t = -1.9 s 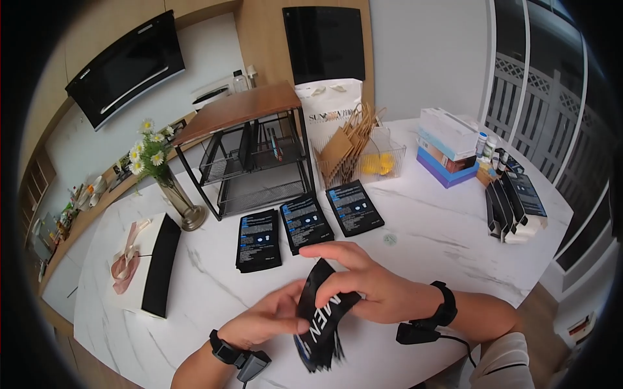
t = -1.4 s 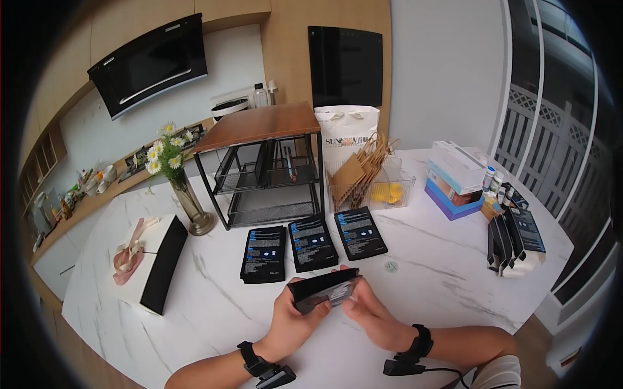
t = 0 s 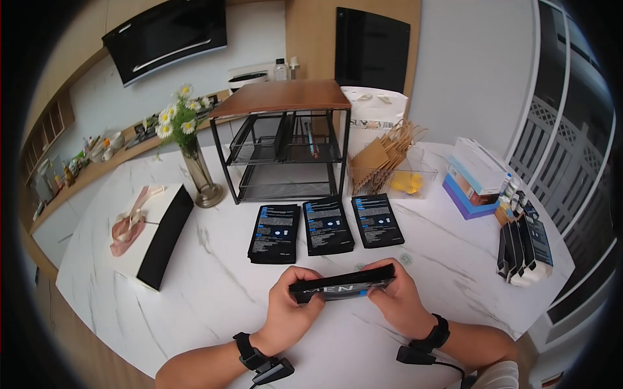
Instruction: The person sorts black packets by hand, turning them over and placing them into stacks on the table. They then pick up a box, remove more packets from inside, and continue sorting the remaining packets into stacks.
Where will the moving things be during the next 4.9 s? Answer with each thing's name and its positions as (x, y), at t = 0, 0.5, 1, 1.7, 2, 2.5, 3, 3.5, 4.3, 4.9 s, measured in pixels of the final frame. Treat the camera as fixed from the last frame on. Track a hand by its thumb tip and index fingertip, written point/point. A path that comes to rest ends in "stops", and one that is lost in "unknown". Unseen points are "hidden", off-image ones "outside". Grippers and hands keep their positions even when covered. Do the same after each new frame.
left hand: (320, 296)/(315, 279) (321, 284)/(312, 275) (310, 275)/(316, 286) (310, 279)/(317, 286) (313, 284)/(318, 289) (313, 284)/(319, 288) (315, 272)/(325, 284) (321, 285)/(328, 280) (331, 296)/(328, 275) (324, 303)/(319, 261)
right hand: (367, 293)/(366, 272) (367, 296)/(370, 263) (367, 294)/(371, 273) (364, 296)/(369, 271) (364, 297)/(368, 275) (367, 305)/(369, 283) (370, 303)/(372, 281) (371, 300)/(378, 265) (367, 297)/(370, 270) (371, 296)/(381, 260)

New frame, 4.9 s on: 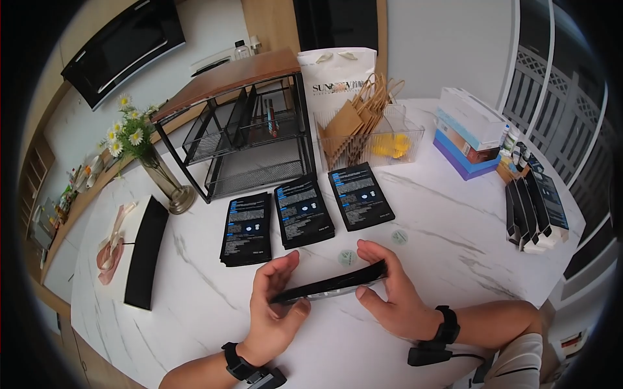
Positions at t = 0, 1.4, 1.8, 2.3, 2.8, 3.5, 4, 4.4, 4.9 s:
left hand: (305, 306)/(289, 259) (315, 315)/(299, 258) (298, 302)/(297, 274) (303, 303)/(301, 286) (301, 304)/(300, 287) (301, 303)/(302, 285) (289, 294)/(305, 290) (284, 294)/(307, 295) (287, 289)/(308, 294)
right hand: (358, 292)/(365, 247) (353, 308)/(354, 261) (358, 300)/(359, 261) (361, 295)/(361, 267) (362, 296)/(361, 270) (361, 295)/(361, 269) (360, 295)/(357, 274) (362, 296)/(358, 275) (367, 295)/(372, 247)

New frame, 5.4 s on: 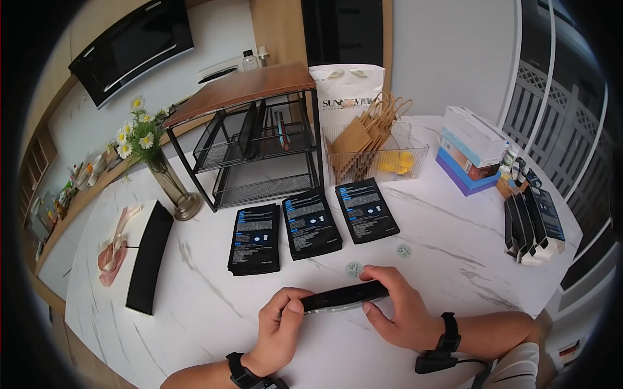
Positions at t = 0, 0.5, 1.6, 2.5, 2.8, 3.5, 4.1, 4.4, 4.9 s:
stack of black MEN packets: (340, 298) (338, 299) (334, 302) (332, 294) (334, 278) (329, 282) (332, 279) (327, 291) (324, 302)
left hand: (296, 298)/(314, 301) (295, 297)/(313, 299) (311, 315)/(305, 296) (313, 303)/(305, 286) (316, 306)/(313, 285) (330, 303)/(320, 276) (332, 304)/(323, 281) (328, 310)/(330, 293) (332, 315)/(333, 289)
right hand: (370, 307)/(366, 271) (371, 307)/(356, 275) (370, 306)/(354, 280) (367, 303)/(360, 270) (363, 303)/(371, 265) (345, 303)/(347, 275) (348, 303)/(350, 283) (348, 318)/(338, 300) (342, 322)/(335, 303)

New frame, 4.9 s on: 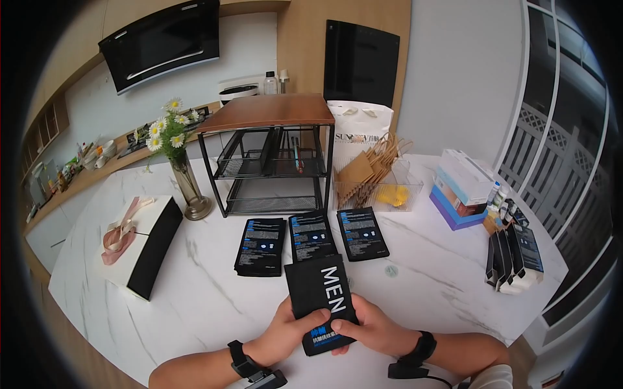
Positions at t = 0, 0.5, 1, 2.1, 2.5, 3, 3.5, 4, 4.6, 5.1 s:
stack of black MEN packets: (320, 303) (315, 330) (342, 278) (329, 284) (415, 231) (398, 230) stops
left hand: (326, 314)/(328, 294) (332, 325)/(322, 278) (307, 294)/(286, 269) (324, 317)/(321, 293) (327, 324)/(329, 307) (331, 326)/(331, 309) (328, 328)/(332, 310) (331, 330)/(336, 315) stops
right hand: (334, 322)/(329, 307) (323, 351)/(314, 338) (350, 307)/(359, 295) (341, 307)/(346, 292) (420, 241)/(420, 233) (405, 238)/(411, 228) (408, 238)/(409, 227) (407, 238)/(409, 228) (426, 226)/(434, 216) (515, 245)/(537, 231)

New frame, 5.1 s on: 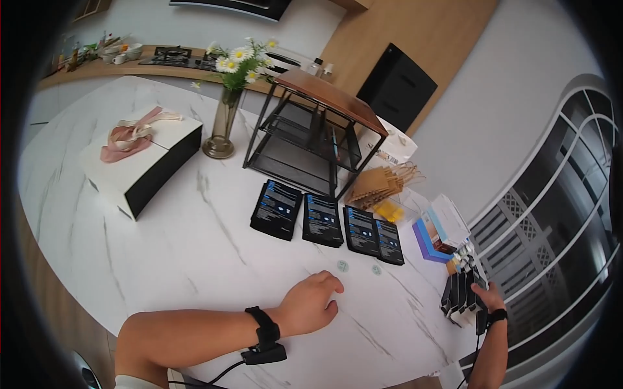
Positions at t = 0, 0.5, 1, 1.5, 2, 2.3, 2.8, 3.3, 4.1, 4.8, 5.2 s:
stack of black packets with blue print: (276, 209) (276, 209) (276, 209) (279, 207) (275, 278) (307, 305) (316, 302) (333, 270) (333, 269) (336, 271) (349, 272)
black cardboard packet box: (479, 295) (449, 268) (176, 237) stops
left hand: (332, 304)/(338, 291) (330, 266)/(342, 247) (249, 180)/(251, 153) (253, 186)/(255, 162) (282, 245)/(289, 218) (297, 311)/(315, 269) (303, 308)/(307, 287) (323, 271)/(319, 257) (309, 241)/(306, 245) (204, 293)/(229, 236) (213, 289)/(219, 229)
right hand: (472, 286)/(490, 283) (444, 290)/(462, 256) (240, 231)/(262, 197) (249, 209)/(282, 189) (296, 315)/(284, 264) (327, 316)/(340, 273) (334, 317)/(335, 297) (349, 283)/(355, 265) (343, 284)/(345, 270) (350, 285)/(350, 272) (362, 284)/(363, 270)

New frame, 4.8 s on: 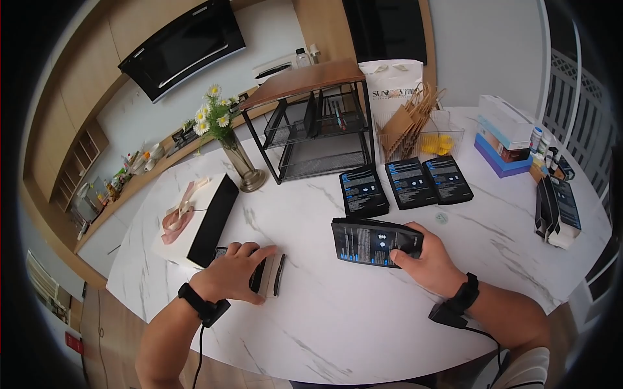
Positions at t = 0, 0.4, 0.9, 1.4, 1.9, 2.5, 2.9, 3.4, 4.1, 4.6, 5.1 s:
stack of black packets with blue print: (377, 243) (386, 241) (388, 227) (372, 244) (373, 247) (392, 233) (390, 235) (398, 231) hidden hidden hidden
black cardboard packet box: (243, 269) (249, 268) (309, 256) (295, 259) (293, 257) (331, 244) (330, 245) (342, 250) (351, 248) (347, 253) (349, 254)
left hand: (261, 304)/(271, 251) (271, 299)/(264, 248) (343, 276)/(332, 216) (335, 277)/(333, 227) (335, 278)/(336, 222) (302, 220)/(292, 202) (299, 220)/(305, 215) (310, 227)/(318, 221) (328, 246)/(320, 227) outside/(363, 307) outside/(356, 317)
right hand: (394, 254)/(394, 238) (401, 250)/(401, 233) (409, 239)/(397, 222) (396, 252)/(388, 240) (394, 259)/(390, 244) (401, 249)/(398, 233) (402, 248)/(405, 225) (392, 259)/(398, 227) (387, 263)/(391, 245) (386, 267)/(391, 249) (387, 269)/(390, 251)

